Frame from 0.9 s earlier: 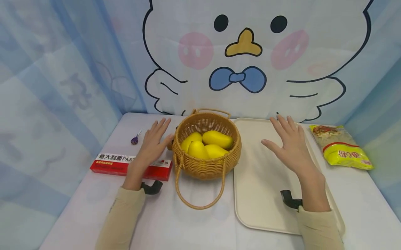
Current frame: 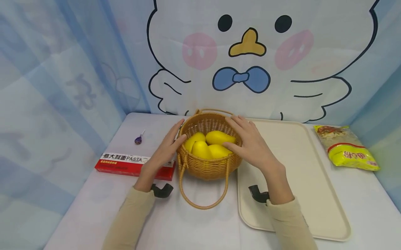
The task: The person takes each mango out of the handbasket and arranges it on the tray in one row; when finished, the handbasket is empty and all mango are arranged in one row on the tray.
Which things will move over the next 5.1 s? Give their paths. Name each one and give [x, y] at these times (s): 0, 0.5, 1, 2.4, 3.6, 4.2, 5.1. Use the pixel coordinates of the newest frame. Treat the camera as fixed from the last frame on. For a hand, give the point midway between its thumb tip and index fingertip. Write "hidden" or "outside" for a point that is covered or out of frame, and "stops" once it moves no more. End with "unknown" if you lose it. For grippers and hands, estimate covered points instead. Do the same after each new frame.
yellow mango: [201, 150] [201, 150] [201, 150] [202, 148] [225, 119] [245, 110] [253, 124]
right hand: [225, 131] [208, 135] [198, 140] [200, 149] [230, 115] [250, 108] [258, 121]

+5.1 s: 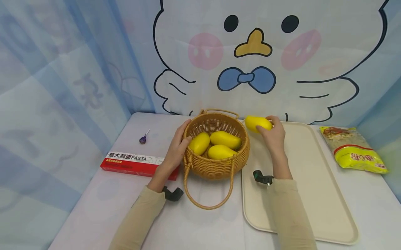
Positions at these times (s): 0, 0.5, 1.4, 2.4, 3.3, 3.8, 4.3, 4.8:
yellow mango: [258, 124] [254, 130] stops
right hand: [263, 122] [260, 126] [260, 120] [240, 117] [214, 137] [213, 145] [215, 150] [217, 156]

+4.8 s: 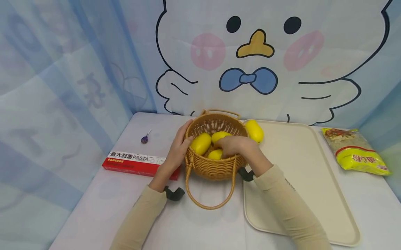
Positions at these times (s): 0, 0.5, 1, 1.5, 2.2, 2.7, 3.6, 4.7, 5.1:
yellow mango: [217, 154] [214, 153] [210, 146] [211, 135] [220, 125] [235, 120] [266, 113] [273, 129] [272, 131]
right hand: [218, 156] [216, 153] [211, 145] [210, 133] [220, 122] [237, 116] [269, 112] [275, 128] [272, 132]

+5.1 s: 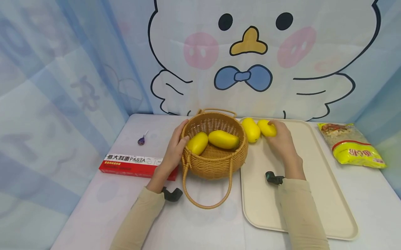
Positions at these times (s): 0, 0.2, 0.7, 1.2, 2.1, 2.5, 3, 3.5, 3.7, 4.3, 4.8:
right hand: [268, 129] [268, 128] [265, 126] [265, 122] [244, 119] [230, 123] [219, 129] [218, 132] [216, 134] [216, 137] [217, 137]

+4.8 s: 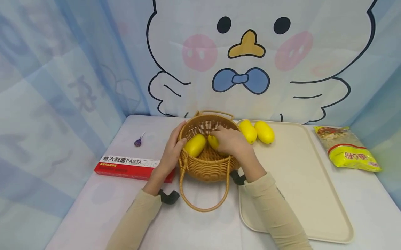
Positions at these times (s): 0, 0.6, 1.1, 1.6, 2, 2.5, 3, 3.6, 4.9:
yellow mango: [214, 142] [214, 145] [213, 148] [211, 150] [209, 142] [209, 131] [215, 122] [231, 116] [272, 117]
right hand: [214, 139] [213, 140] [212, 146] [212, 150] [209, 142] [210, 129] [216, 120] [233, 114] [276, 113]

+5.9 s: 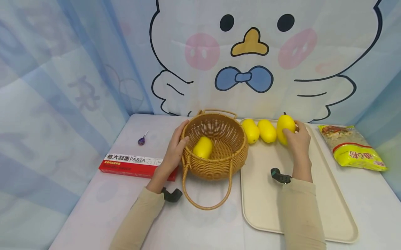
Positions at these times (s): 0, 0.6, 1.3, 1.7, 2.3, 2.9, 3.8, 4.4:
yellow mango: [286, 129] [285, 130] [289, 131] [293, 132] stops
right hand: [292, 124] [292, 127] [295, 125] [289, 118] [259, 111] [227, 122] [210, 139] [205, 148]

